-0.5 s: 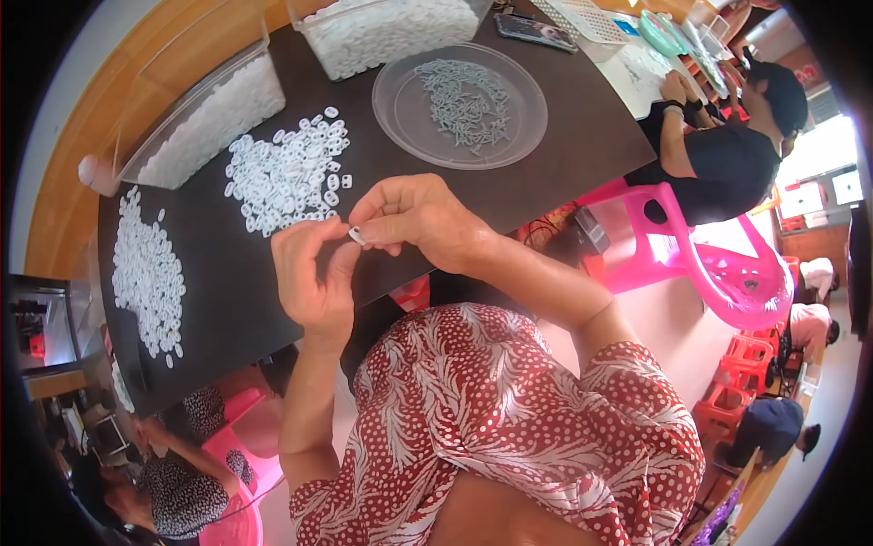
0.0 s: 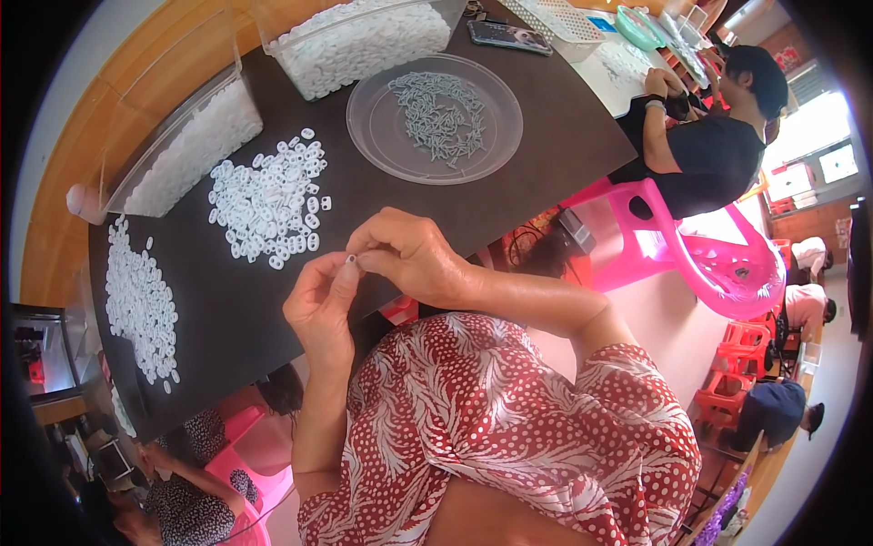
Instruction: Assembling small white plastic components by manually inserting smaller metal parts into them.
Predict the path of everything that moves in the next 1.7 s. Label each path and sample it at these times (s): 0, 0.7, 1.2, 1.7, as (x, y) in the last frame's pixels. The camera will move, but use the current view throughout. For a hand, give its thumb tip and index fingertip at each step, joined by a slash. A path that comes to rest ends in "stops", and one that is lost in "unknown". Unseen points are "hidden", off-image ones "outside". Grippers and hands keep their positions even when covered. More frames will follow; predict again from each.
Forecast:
right hand: (364, 257)/(359, 249) (367, 251)/(356, 241) (372, 260)/(365, 252) (407, 169)/(401, 160)

